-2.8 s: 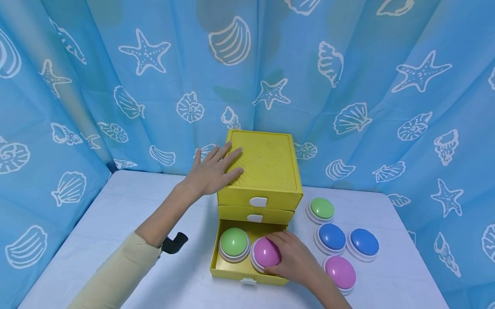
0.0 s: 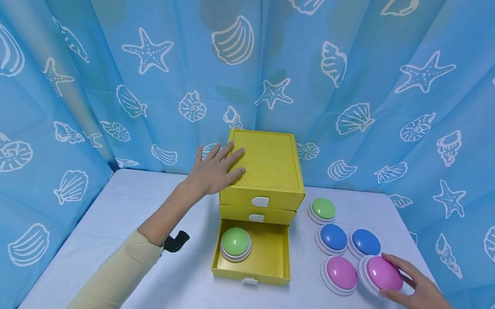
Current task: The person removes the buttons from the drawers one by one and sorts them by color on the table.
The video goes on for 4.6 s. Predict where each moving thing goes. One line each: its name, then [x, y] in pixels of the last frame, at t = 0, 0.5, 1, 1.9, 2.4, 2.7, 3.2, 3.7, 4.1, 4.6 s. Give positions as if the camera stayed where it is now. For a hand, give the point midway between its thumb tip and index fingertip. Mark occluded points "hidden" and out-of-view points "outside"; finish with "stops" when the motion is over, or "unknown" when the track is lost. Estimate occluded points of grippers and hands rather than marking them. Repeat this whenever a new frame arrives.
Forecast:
right hand: [375, 265] [374, 270] [371, 270] [369, 273] [368, 271] [368, 271] [372, 260] [355, 245] [328, 239] [290, 239]

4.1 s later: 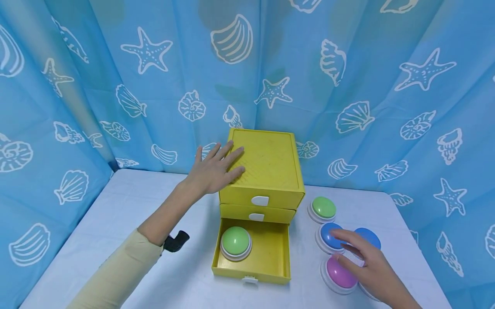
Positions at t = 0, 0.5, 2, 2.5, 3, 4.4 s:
green button: [236, 242] [236, 242] [236, 242] [235, 243] [236, 245] [271, 239]
right hand: [328, 238] [290, 238] [244, 238] [240, 238] [240, 240] [274, 233]

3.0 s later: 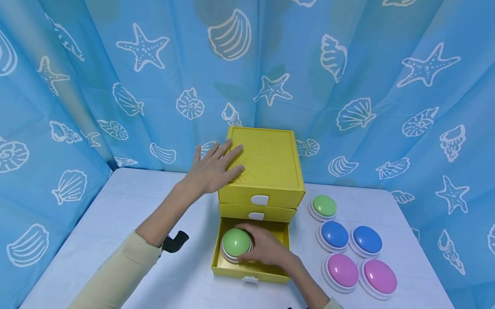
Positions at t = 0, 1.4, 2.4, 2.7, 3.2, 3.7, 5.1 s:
green button: [236, 244] [271, 239] [339, 219] [347, 213] [353, 205] [356, 207] [353, 211]
right hand: [240, 239] [274, 233] [341, 213] [348, 208] [353, 200] stops

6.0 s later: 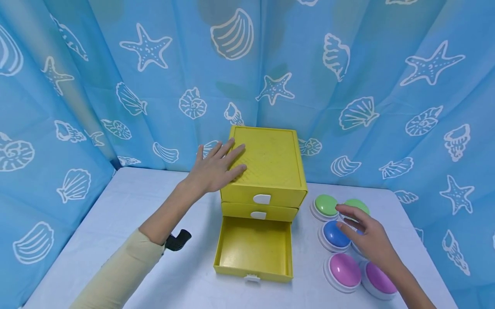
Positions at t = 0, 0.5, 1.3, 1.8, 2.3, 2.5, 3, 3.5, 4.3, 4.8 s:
yellow drawer with white handle: [254, 251] [254, 251] [254, 251] [254, 251] [255, 251] [256, 245] [256, 240] [256, 234] [257, 228] [256, 225]
right hand: [335, 213] [312, 233] [267, 278] [262, 281] [260, 279] [261, 273] [263, 260] [263, 248] [263, 233] [263, 227]

